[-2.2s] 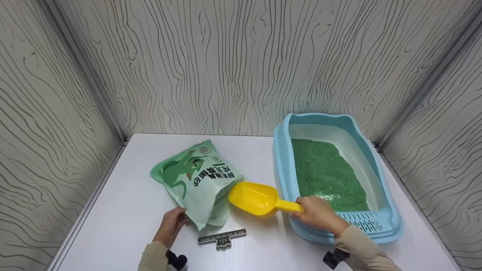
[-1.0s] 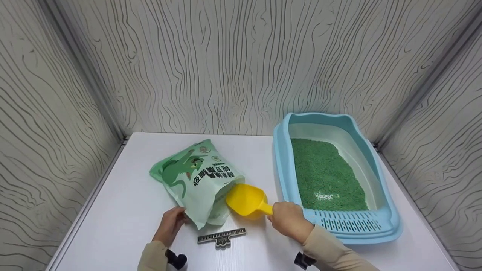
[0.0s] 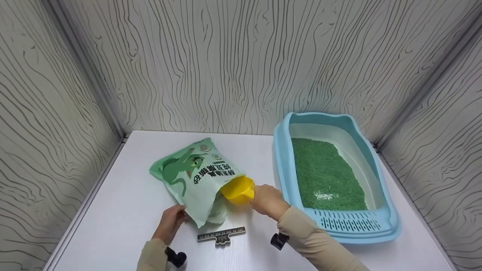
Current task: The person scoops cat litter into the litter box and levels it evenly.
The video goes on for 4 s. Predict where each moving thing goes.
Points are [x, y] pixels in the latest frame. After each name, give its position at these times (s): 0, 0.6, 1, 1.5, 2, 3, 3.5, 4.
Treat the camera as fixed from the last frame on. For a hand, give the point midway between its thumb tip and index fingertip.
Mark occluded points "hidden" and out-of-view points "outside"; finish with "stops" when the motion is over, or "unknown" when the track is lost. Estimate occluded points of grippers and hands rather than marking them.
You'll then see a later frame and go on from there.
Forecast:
yellow plastic scoop: [240, 191] [232, 192] [227, 192] stops
right hand: [260, 209] [249, 211] [239, 209] [233, 207] [233, 206] [232, 205] [233, 208] [235, 210]

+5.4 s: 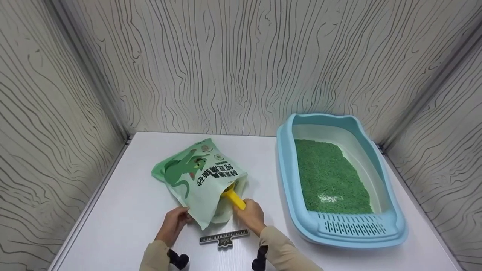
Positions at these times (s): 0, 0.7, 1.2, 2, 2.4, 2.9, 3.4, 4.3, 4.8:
yellow plastic scoop: [231, 195] [233, 196] [233, 200] [234, 200] [235, 200] [237, 202] [239, 203] [245, 202] [247, 205]
right hand: [243, 215] [247, 217] [250, 220] [254, 220] [255, 220] [259, 224] [263, 225] [275, 227] [280, 230]

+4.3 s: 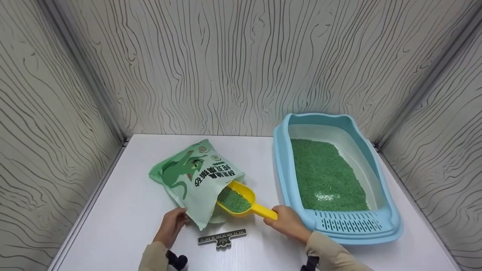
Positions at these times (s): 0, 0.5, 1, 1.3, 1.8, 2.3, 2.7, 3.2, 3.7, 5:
yellow plastic scoop: [242, 202] [245, 204] [249, 204] [251, 205] [253, 205] [257, 205] [261, 205] [265, 201] [272, 196] [295, 183]
right hand: [273, 226] [277, 229] [283, 231] [286, 232] [291, 232] [298, 232] [303, 231] [306, 229] [311, 226] [332, 216]

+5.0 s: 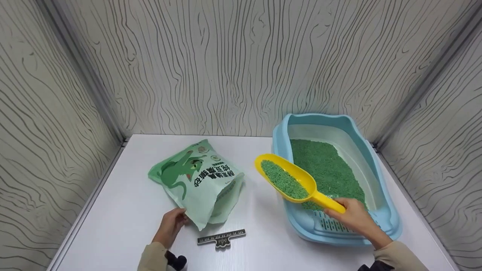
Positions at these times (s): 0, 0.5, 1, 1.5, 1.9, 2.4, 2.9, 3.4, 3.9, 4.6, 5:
yellow plastic scoop: [294, 184] [303, 181] [308, 179] [318, 178] [325, 178] [332, 179] [343, 178] [346, 181] [342, 185] [351, 191] [355, 193]
right hand: [331, 216] [338, 214] [343, 215] [353, 216] [358, 217] [365, 217] [380, 212] [383, 215] [382, 214] [398, 216] [401, 216]

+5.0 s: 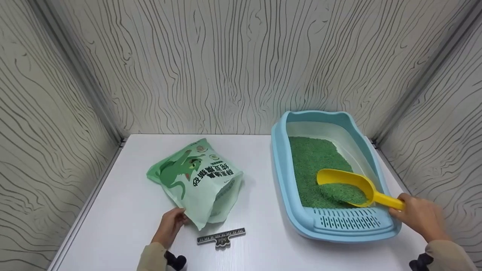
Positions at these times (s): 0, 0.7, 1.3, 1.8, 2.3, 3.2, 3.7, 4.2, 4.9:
yellow plastic scoop: [354, 190] [358, 182] [357, 165] [353, 159] [352, 154] [354, 163] [356, 166] [357, 168] [358, 176]
right hand: [400, 212] [399, 210] [380, 200] [375, 193] [371, 183] [379, 193] [381, 199] [382, 201] [388, 206]

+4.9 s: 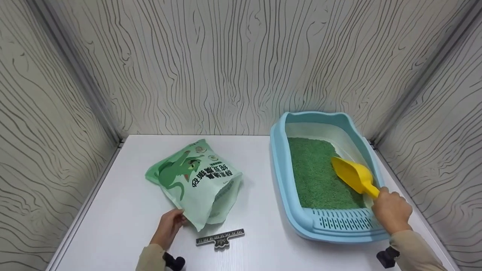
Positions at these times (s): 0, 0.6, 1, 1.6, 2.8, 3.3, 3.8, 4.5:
yellow plastic scoop: [356, 177] [347, 170] [340, 163] [329, 153] [278, 180] [270, 197] [250, 207] [239, 205]
right hand: [387, 206] [377, 202] [370, 198] [359, 189] [319, 203] [311, 216] [289, 224] [272, 224]

